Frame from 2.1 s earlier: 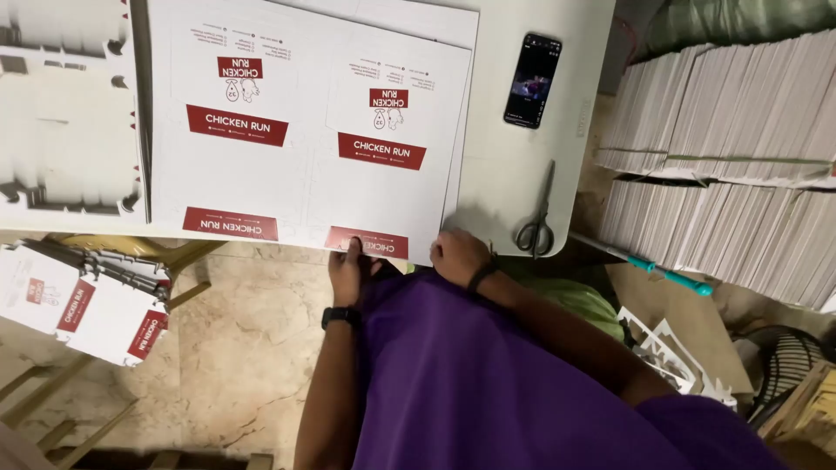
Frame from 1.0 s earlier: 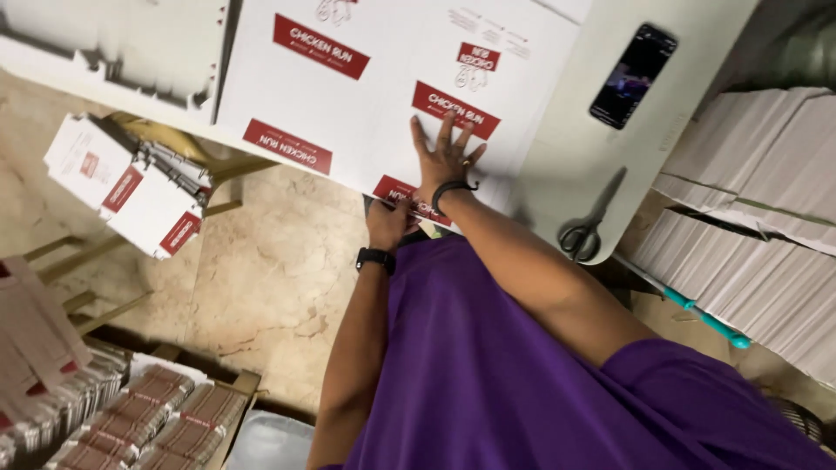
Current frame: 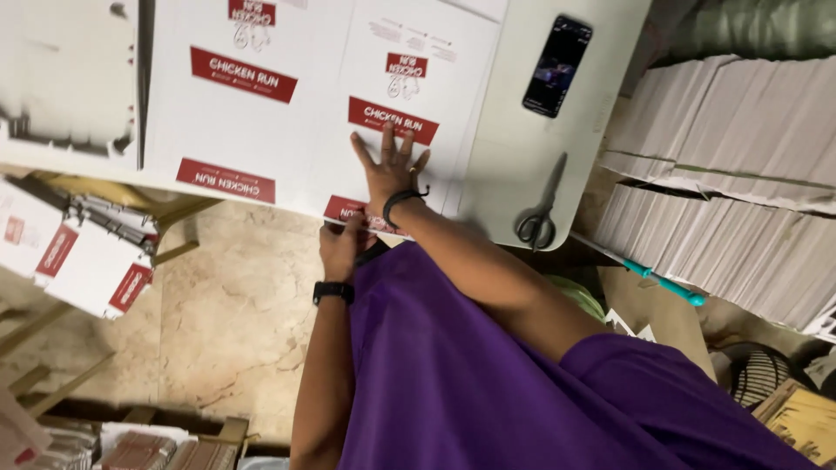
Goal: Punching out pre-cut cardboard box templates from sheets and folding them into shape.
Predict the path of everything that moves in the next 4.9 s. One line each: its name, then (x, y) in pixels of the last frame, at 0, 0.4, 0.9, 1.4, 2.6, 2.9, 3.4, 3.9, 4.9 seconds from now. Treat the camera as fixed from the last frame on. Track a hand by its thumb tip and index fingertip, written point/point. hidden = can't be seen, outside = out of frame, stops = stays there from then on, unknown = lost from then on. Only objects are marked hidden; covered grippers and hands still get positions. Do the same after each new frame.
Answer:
printed die-cut cardboard sheets: (320, 98) (313, 94) (311, 91) (310, 90) (325, 92) (324, 94) (338, 97) stops
left hand: (364, 213)/(347, 220) (327, 199)/(330, 212) (325, 203)/(319, 221) (334, 217)/(331, 222) (348, 216)/(344, 230) (397, 221)/(399, 193) (399, 218)/(445, 159) (405, 214)/(448, 157) (413, 215)/(451, 158)
right hand: (372, 211)/(356, 137) (336, 210)/(326, 135) (345, 205)/(324, 136) (350, 185)/(324, 128) (450, 237)/(443, 244) (439, 211)/(421, 234) (445, 231)/(419, 235) (440, 232)/(407, 241) (426, 232)/(401, 249)

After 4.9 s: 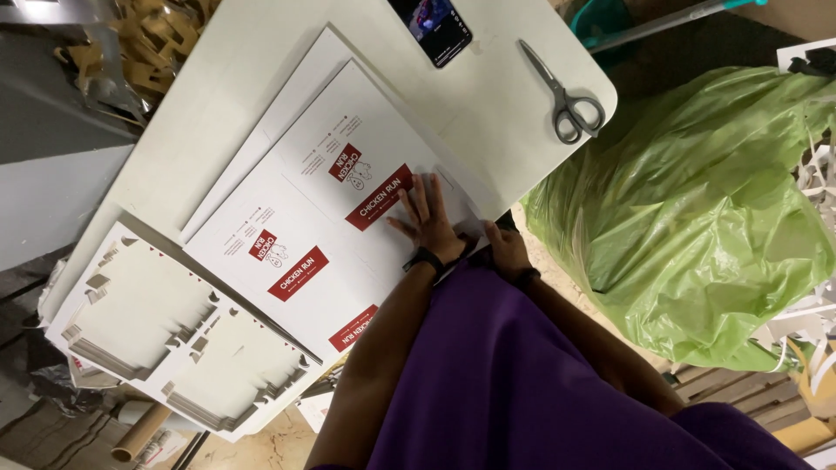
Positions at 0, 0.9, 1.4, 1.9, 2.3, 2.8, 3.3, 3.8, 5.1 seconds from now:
printed die-cut cardboard sheets: (337, 231) (330, 228) (331, 227) (329, 235) (330, 233) (326, 229) (323, 227) (324, 227) (315, 230)
left hand: (456, 236)/(431, 176) (465, 228)/(431, 176) (473, 225)/(436, 169) (434, 210)/(400, 192) (400, 192)/(359, 186) (395, 139)/(318, 148) (392, 139)/(314, 147) (391, 134)/(313, 147) (374, 125)/(315, 153)
right hand: (487, 222)/(487, 250) (459, 228)/(477, 251) (457, 233)/(488, 251) (403, 145)/(411, 114) (391, 118)/(407, 101) (394, 120)/(402, 110) (394, 126)/(406, 120) (395, 127)/(403, 120) (351, 98)/(368, 87)

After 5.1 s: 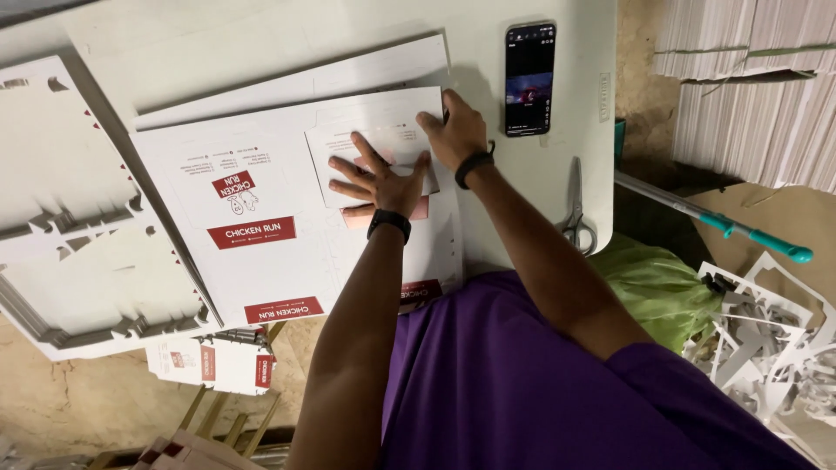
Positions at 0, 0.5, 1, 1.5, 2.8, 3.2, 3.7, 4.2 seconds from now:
left hand: (426, 152)/(354, 139) (418, 145)/(355, 134) (410, 149)/(354, 135) (408, 151)/(356, 136) (448, 215)/(403, 146) (451, 219)/(404, 153) (449, 218)/(400, 141) (450, 221)/(395, 144)
right hand: (420, 116)/(439, 115) (402, 120)/(423, 114) (377, 135)/(402, 145) (375, 167)/(396, 153) (449, 140)/(433, 182) (425, 138)/(440, 175) (448, 138)/(431, 160) (436, 141)/(442, 177)

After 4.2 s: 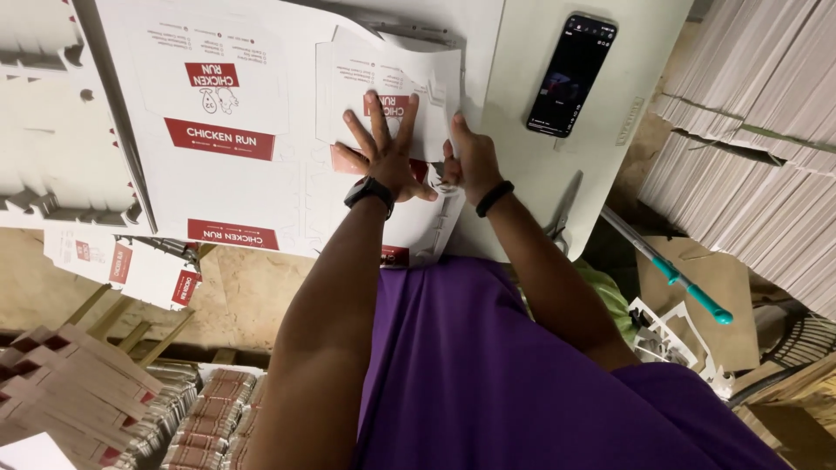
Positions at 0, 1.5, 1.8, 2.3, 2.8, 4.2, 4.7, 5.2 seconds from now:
printed die-cut cardboard sheets: (294, 141) (280, 137) (284, 134) (290, 127) (281, 134) (215, 157) (203, 178) (233, 176)
left hand: (439, 200)/(410, 99) (377, 176)/(375, 138) (332, 60)/outside (331, 43)/(307, 24) (324, 45)/(302, 29) (251, 181)/(235, 208) (264, 162)/(219, 166) (253, 139)/(237, 137)
right hand: (456, 113)/(450, 153) (434, 119)/(426, 132) (372, 134)/(391, 129) (448, 122)/(450, 124) (309, 155)/(325, 187) (340, 155)/(337, 182) (326, 162)/(331, 181) (304, 218)/(326, 236)

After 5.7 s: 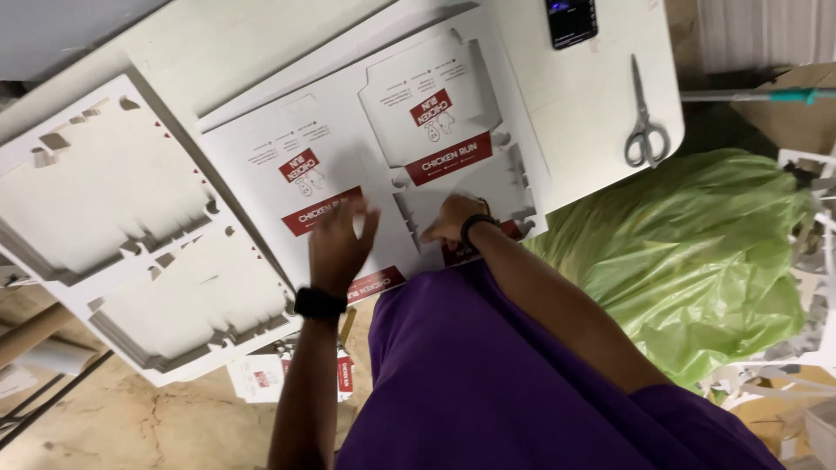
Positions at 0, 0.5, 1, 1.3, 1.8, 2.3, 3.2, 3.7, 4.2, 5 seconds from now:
printed die-cut cardboard sheets: (376, 180) (374, 184) (378, 182) (385, 188) (381, 188) (381, 185) (380, 183) (380, 185) (383, 202) (377, 183)
left hand: (379, 210)/(363, 209) (432, 266)/(428, 278) (446, 253)/(438, 262) (448, 256)/(440, 261) (453, 272)/(446, 276) (408, 276)/(415, 268) (420, 278)/(426, 282) (417, 268)/(428, 277) (452, 269)/(471, 298) (423, 268)/(438, 282)
right hand: (419, 240)/(441, 243) (420, 244)/(443, 252) (450, 260)/(472, 261) (442, 278)/(476, 269) (432, 276)/(465, 257) (429, 271)/(467, 267) (428, 259)/(463, 266) (438, 276)/(465, 268) (452, 241)/(464, 239) (510, 197)/(522, 196)

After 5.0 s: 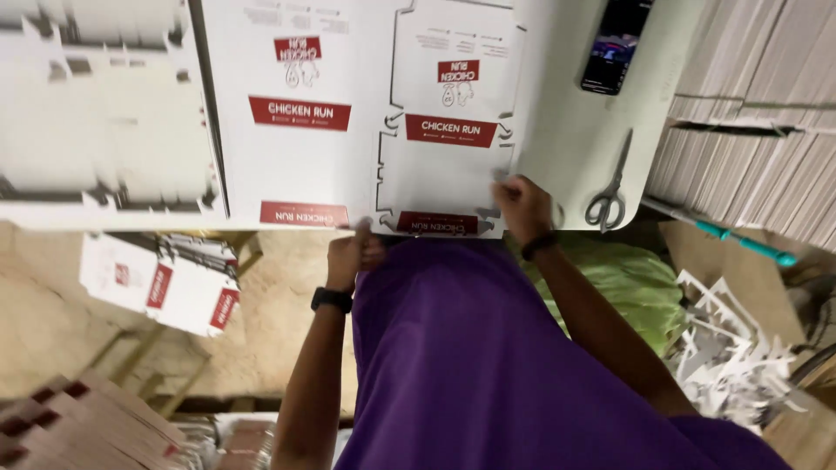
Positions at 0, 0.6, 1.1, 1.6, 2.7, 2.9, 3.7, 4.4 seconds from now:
printed die-cut cardboard sheets: (368, 115) (361, 111) (368, 115) (362, 122) (368, 138) (374, 137) (397, 116) (439, 179)
Chicken Run box template bundle: (451, 129) (451, 129) (451, 129) (444, 127) (475, 129) (544, 176) (667, 214) (207, 324)
left hand: (373, 220)/(379, 242) (451, 220)/(442, 216) (475, 254)/(478, 224) (447, 250)/(454, 212) (406, 269)/(415, 217) (428, 269)/(426, 212) (521, 214)/(515, 203) (250, 418)/(249, 415)
right hand: (483, 193)/(493, 198) (493, 220)/(504, 226) (475, 223)/(487, 231) (489, 226)/(497, 230) (511, 217)/(512, 219) (606, 246)/(606, 247) (714, 296)/(726, 300) (547, 281)/(514, 265)

